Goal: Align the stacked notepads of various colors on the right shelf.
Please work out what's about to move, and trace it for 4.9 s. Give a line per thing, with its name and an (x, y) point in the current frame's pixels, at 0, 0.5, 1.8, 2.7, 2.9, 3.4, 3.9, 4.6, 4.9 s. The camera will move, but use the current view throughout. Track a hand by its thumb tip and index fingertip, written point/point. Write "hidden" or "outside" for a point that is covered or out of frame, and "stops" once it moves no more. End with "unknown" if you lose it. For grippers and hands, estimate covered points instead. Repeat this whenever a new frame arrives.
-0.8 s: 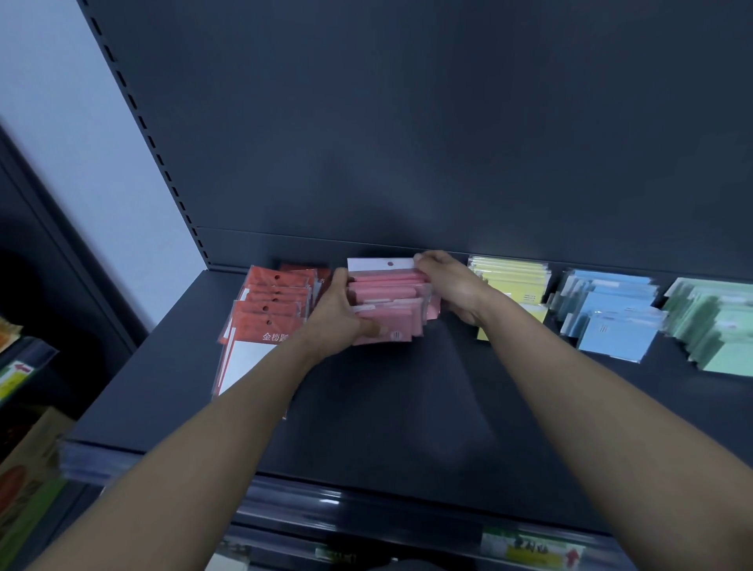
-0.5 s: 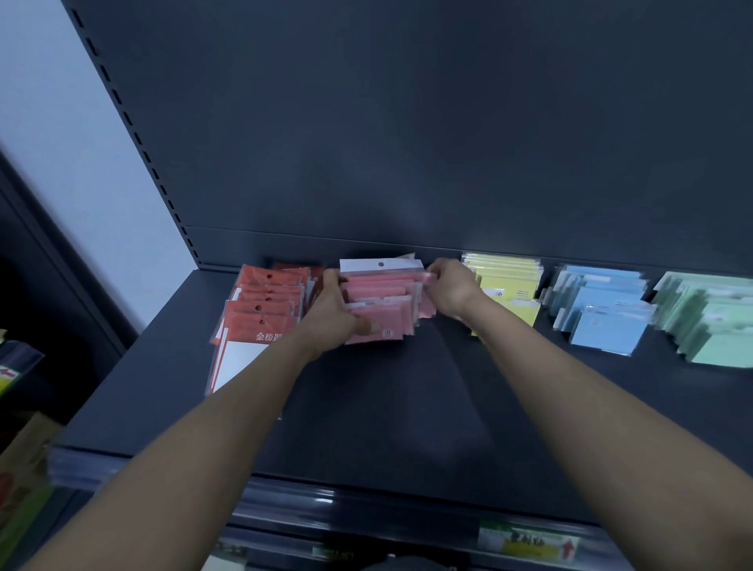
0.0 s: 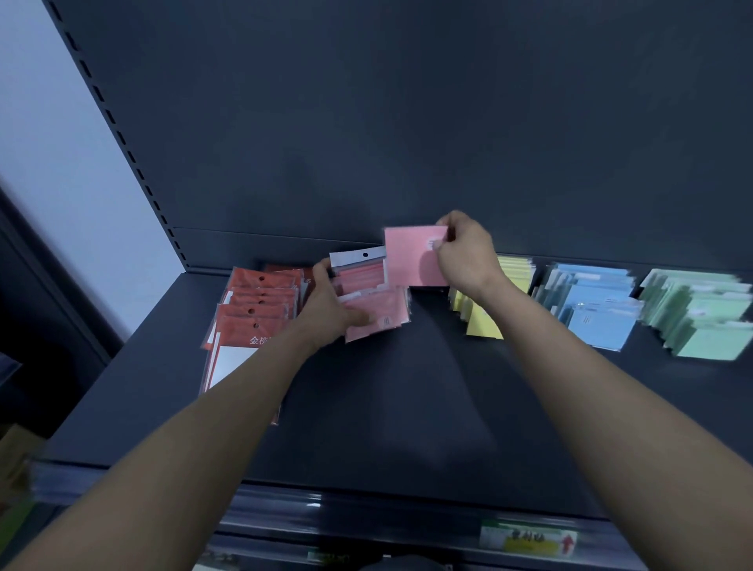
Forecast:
stack of pink notepads: (368, 295) (370, 305) (385, 297) (398, 286) stops
single pink notepad: (416, 255) (410, 267) (392, 289) hidden hidden hidden hidden hidden hidden
left hand: (372, 320)/(341, 266) (368, 339)/(368, 283) (375, 335)/(348, 262) (389, 318)/(364, 270) (403, 318)/(368, 270) (387, 316)/(360, 272) (382, 314)/(349, 270) (370, 290)/(350, 245) (291, 292)/(272, 236)
right hand: (446, 240)/(434, 229) (440, 257)/(427, 250) (401, 244)/(422, 259) (405, 321)/(416, 275) (403, 319)/(417, 271) (403, 324)/(417, 288) (408, 316)/(424, 292) (412, 278)/(429, 250) (305, 297)/(325, 265)

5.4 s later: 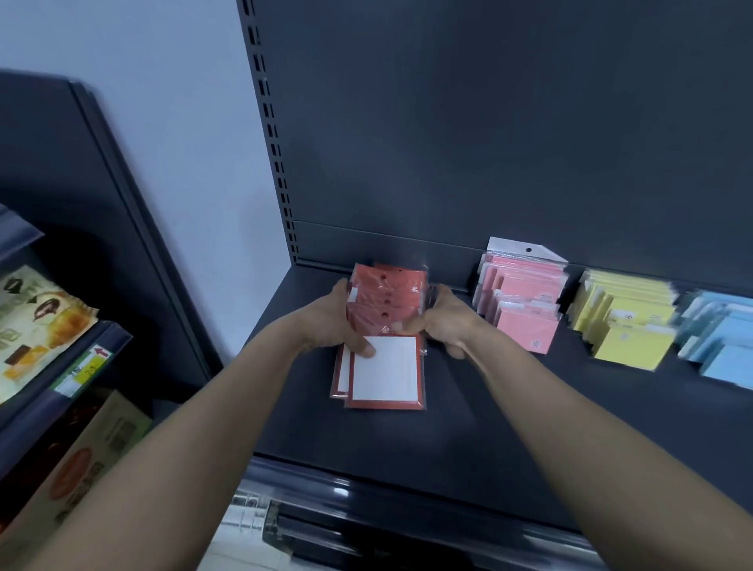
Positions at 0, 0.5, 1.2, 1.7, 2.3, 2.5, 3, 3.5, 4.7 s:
stack of red and white notepads: (385, 334) (396, 324) (402, 250) (399, 280) (411, 271) (418, 266) (418, 267) (418, 268) (412, 269)
left hand: (373, 359)/(356, 293) (387, 338)/(389, 325) (388, 288)/(378, 231) (391, 289)/(385, 251) (406, 289)/(389, 239) (411, 293)/(395, 238) (409, 288)/(403, 248) (413, 292)/(397, 252) (492, 328)/(480, 288)
right hand: (387, 334)/(416, 306) (402, 319)/(398, 306) (394, 278)/(425, 223) (394, 304)/(416, 264) (409, 306)/(431, 257) (412, 301)/(438, 250) (415, 302)/(434, 264) (415, 299)/(434, 274) (525, 338)/(539, 333)

